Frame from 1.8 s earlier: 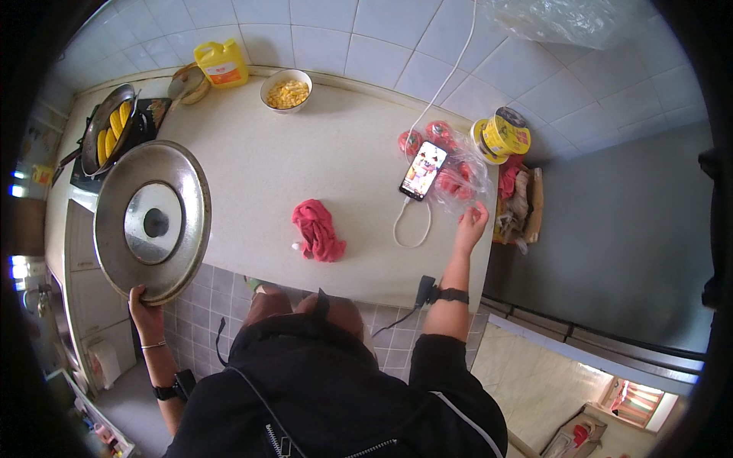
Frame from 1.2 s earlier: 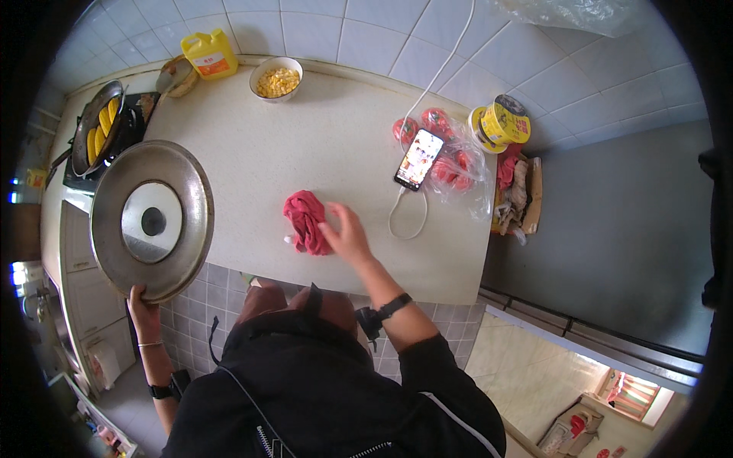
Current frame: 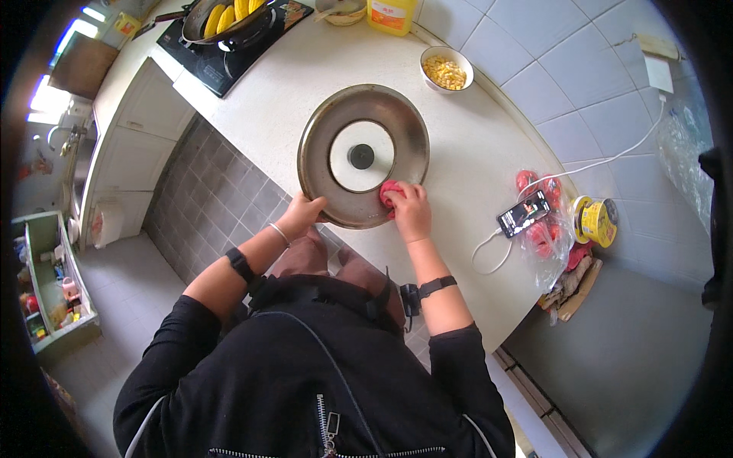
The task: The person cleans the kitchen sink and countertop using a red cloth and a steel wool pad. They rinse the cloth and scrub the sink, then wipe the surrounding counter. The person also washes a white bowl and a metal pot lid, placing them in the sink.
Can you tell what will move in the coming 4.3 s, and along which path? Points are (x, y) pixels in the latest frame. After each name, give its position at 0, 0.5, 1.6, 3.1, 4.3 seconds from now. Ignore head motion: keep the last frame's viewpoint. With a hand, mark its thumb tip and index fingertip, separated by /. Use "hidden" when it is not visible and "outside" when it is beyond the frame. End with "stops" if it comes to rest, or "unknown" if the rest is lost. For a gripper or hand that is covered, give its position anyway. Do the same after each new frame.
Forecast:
metal pot lid with glass center: (362, 156) (364, 154) (352, 151) (298, 140) (109, 253)
red cloth: (393, 196) (376, 199) (362, 198) (440, 215) (156, 158)
left hand: (326, 196)/(331, 194) (323, 192)/(328, 186) (313, 191)/(313, 190) (252, 191)/(259, 186) (123, 284)/(126, 280)
right hand: (393, 200)/(386, 194) (381, 206)/(373, 199) (365, 201)/(360, 193) (452, 205)/(457, 187) (148, 139)/(148, 135)

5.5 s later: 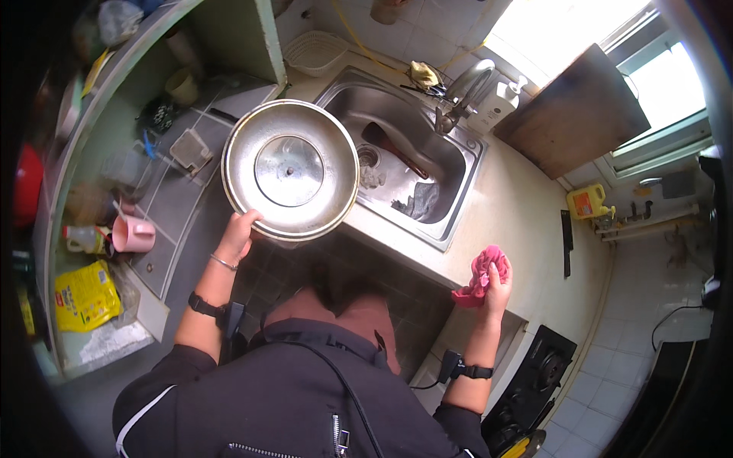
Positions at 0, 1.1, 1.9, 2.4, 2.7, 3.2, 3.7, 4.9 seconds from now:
metal pot lid with glass center: (290, 171) (358, 154) (375, 162) stops
red cloth: (484, 276) (481, 246) stops
steel wool pad: (402, 207) (399, 179) (385, 185) (364, 191) (367, 200) (371, 195) (392, 185) hidden
left hand: (259, 213)/(266, 209) (340, 183)/(343, 186) (354, 186)/(352, 190) (352, 186)/(350, 190) (351, 191)/(348, 196) (355, 183)/(353, 186) (354, 182)/(354, 186) (348, 183)/(344, 190)
right hand: (494, 264)/(501, 253) (399, 203)/(396, 191) (383, 203)/(375, 197) (373, 205)/(365, 200) (376, 218)/(365, 207) (375, 212)/(366, 206) (382, 200)/(380, 198) (380, 217)/(372, 214)

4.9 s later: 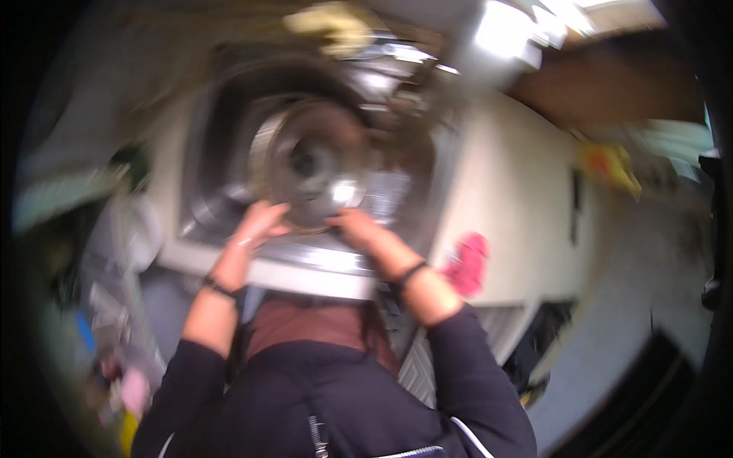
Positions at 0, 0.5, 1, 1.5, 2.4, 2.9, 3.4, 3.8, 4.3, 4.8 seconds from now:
metal pot lid with glass center: (309, 164) (308, 167) (318, 178) (318, 186) (307, 169) (307, 188) (319, 208) (332, 191) stops
steel wool pad: hidden hidden hidden hidden (329, 229) (434, 247) (383, 226) hidden hidden hidden
left hand: (282, 208)/(283, 210) (253, 169)/(252, 174) (268, 170)/(270, 175) (269, 180)/(272, 184) (274, 207)/(278, 211) (267, 240)/(273, 234) (287, 231)/(291, 232) (303, 203)/(303, 207) (276, 209)/(256, 174) (343, 251)/(350, 209)
right hand: (337, 229)/(326, 225) (314, 206)/(308, 192) (301, 221)/(289, 207) (295, 223)/(285, 208) (327, 236)/(321, 218) (432, 241)/(438, 224) (377, 230)/(386, 201) (411, 250)/(414, 229) (391, 295)/(393, 300) (405, 387)/(418, 380)

